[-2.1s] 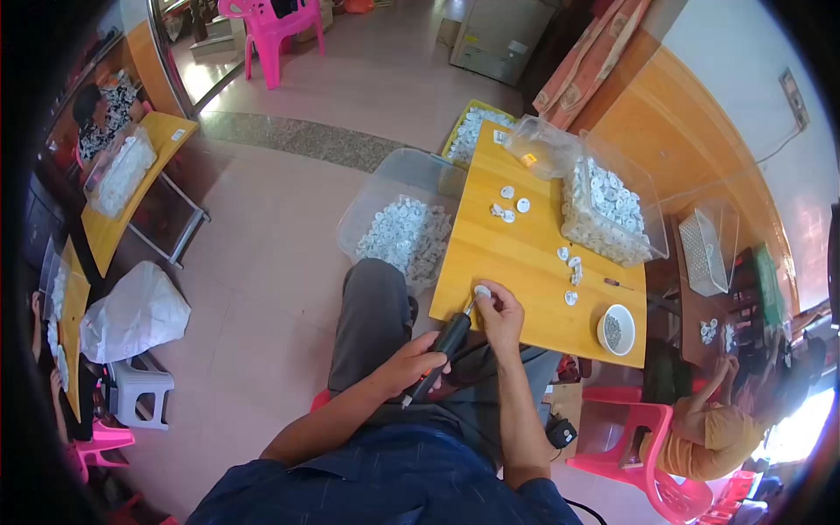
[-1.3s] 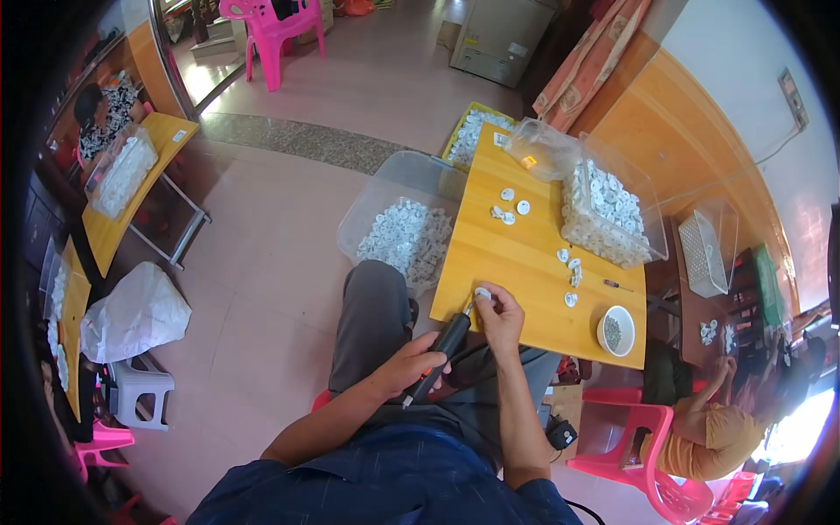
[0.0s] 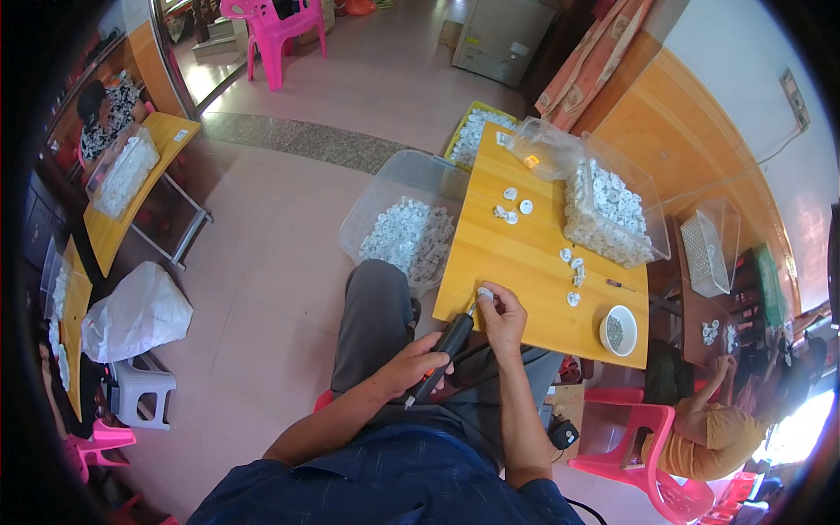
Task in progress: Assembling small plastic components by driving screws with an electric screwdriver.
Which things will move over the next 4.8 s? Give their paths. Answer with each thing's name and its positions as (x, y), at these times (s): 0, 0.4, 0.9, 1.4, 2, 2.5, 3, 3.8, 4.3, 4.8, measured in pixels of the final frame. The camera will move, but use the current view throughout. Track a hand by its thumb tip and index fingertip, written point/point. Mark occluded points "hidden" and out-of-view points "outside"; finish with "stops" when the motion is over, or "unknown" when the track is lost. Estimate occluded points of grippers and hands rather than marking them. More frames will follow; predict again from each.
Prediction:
round white plastic component: (486, 293) (483, 294) (499, 291) (509, 286) stops
right hand: (482, 295)/(484, 287) (481, 296)/(483, 287) (498, 292)/(497, 283) (498, 291)/(483, 292) (498, 290)/(490, 297) (495, 302)/(492, 309) (499, 295)/(490, 301) (503, 295)/(493, 300) (502, 297)/(493, 299) (523, 286)/(531, 277)

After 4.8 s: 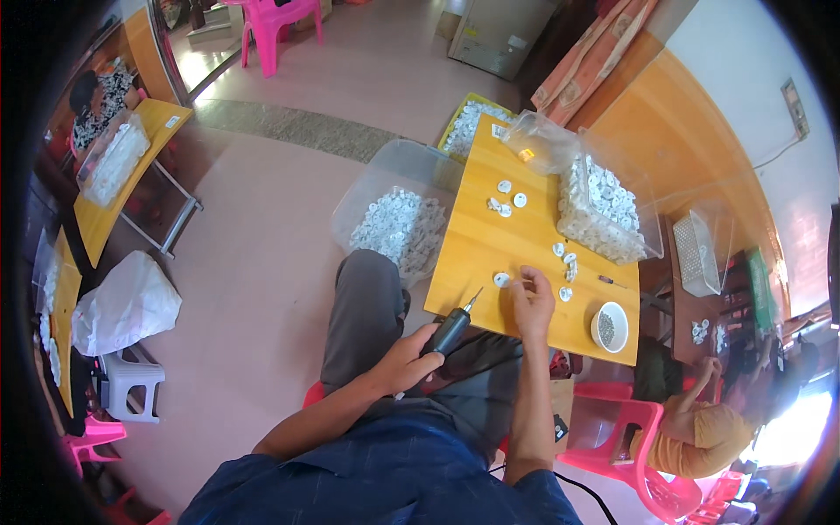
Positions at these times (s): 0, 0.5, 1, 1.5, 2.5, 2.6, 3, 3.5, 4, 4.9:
round white plastic component: (501, 280) (501, 280) (493, 281) (481, 284) stops
right hand: (515, 280)/(523, 271) (510, 283)/(519, 270) (493, 281)/(495, 275) (479, 287)/(480, 278) stops

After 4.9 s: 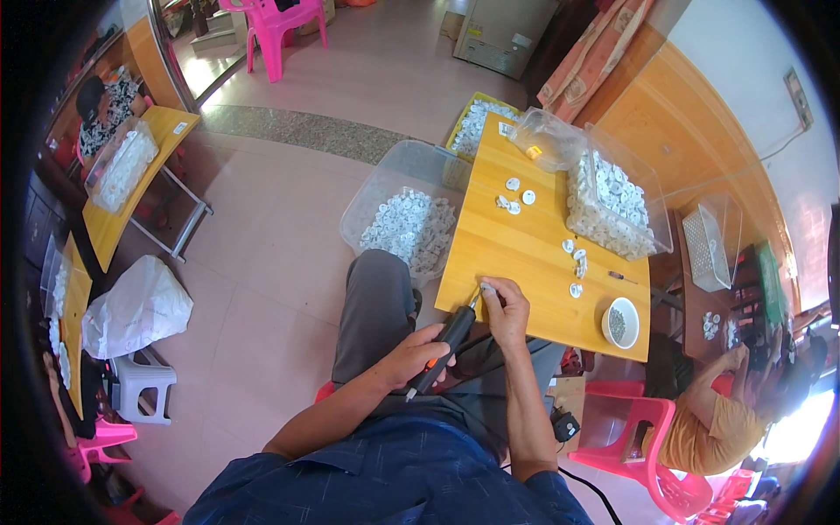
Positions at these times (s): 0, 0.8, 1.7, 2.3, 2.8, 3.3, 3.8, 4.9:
round white plastic component: (487, 286) (487, 288) (498, 234) (503, 201) stops
left hand: (446, 348)/(455, 345) (446, 347)/(452, 345) (439, 338)/(455, 334) (434, 333)/(447, 329) (435, 334)/(448, 330) (436, 337)/(447, 337) (443, 340)/(452, 343) (451, 360)/(461, 345)
right hand: (487, 290)/(485, 279) (487, 290)/(485, 281) (503, 267)/(503, 261) (583, 276)/(586, 270) (609, 317)/(610, 317) (614, 310)/(617, 312) (596, 295)/(597, 290) (502, 289)/(502, 283)

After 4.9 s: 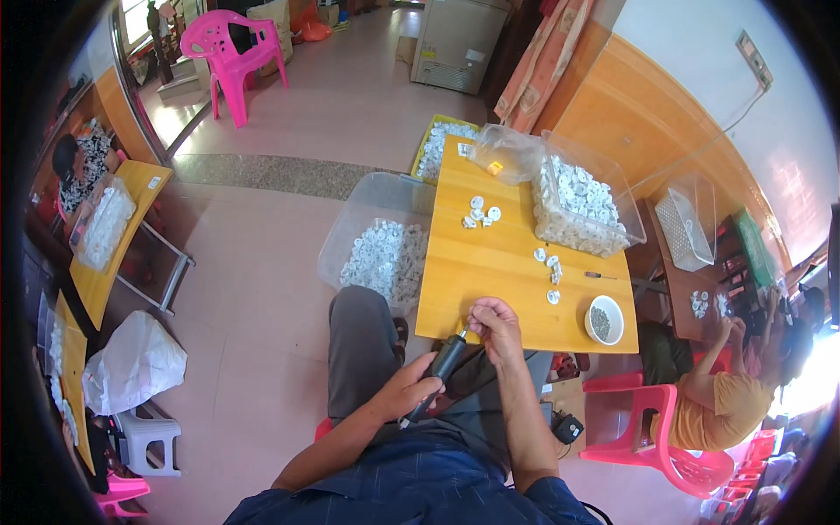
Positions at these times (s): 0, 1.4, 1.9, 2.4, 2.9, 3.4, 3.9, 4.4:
round white plastic component: (553, 297) (553, 297) (549, 297) (533, 289) (510, 294) (490, 300) (476, 307) (474, 307)
right hand: (479, 307)/(478, 301) (497, 302)/(499, 292) (547, 299)/(551, 289) (544, 289)/(540, 280) (504, 293)/(509, 287) (486, 296)/(488, 290) (478, 304)/(471, 298) (472, 308)/(469, 300)

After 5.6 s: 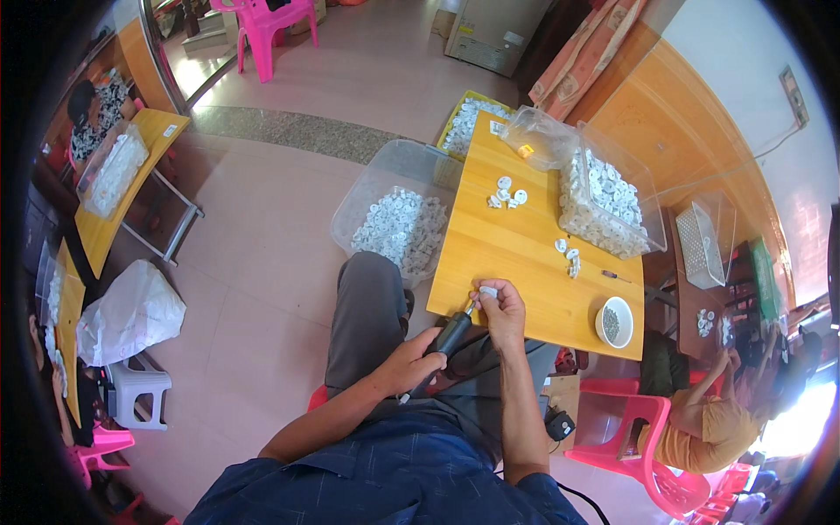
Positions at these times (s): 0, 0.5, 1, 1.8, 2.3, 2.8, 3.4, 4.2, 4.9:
round white plastic component: (487, 291) (487, 293) (488, 294) (486, 295) (502, 282) (489, 210) stops
left hand: (443, 360)/(449, 342) (440, 359)/(449, 345) (441, 358)/(450, 344) (441, 358)/(450, 346) (436, 348)/(452, 344) (431, 346)/(446, 339) (436, 352)/(447, 348) (436, 351)/(449, 343) (440, 359)/(453, 341)
right hand: (482, 293)/(481, 284) (481, 295)/(479, 288) (480, 296)/(479, 288) (478, 296)/(478, 289) (496, 284)/(499, 269) (522, 255)/(537, 233) (612, 320)/(612, 321) (613, 310)/(616, 312) (546, 276)/(549, 277)

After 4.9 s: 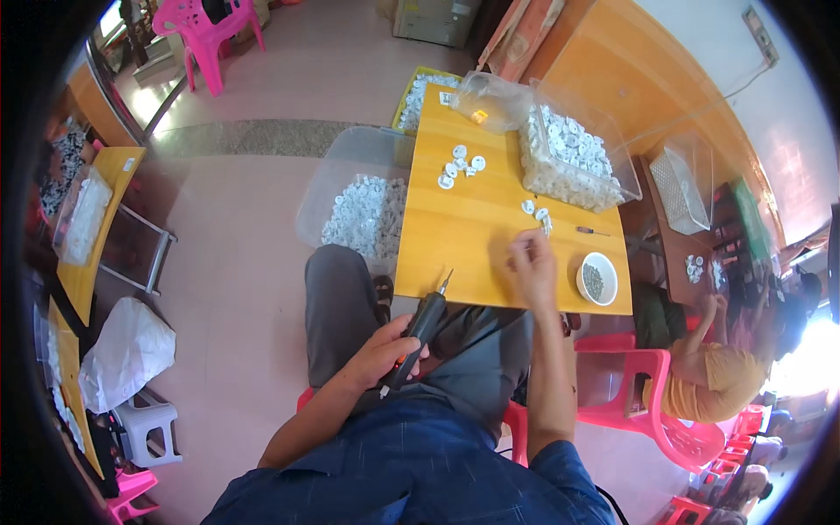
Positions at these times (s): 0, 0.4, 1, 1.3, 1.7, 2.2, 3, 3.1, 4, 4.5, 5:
round white plastic component: (549, 230) (549, 230) (549, 230) (549, 230) (549, 230) (549, 230) (549, 230) (549, 230) (543, 230) (516, 240) (482, 253)
right hand: (516, 243)/(518, 243) (457, 261)/(458, 258) (457, 262)/(457, 260) (456, 266)/(456, 264) (455, 274)/(455, 270) (460, 264)/(461, 262) (454, 269)/(454, 259) (452, 270)/(453, 259) (542, 238)/(544, 228) (506, 240)/(504, 244) (488, 242)/(479, 247)

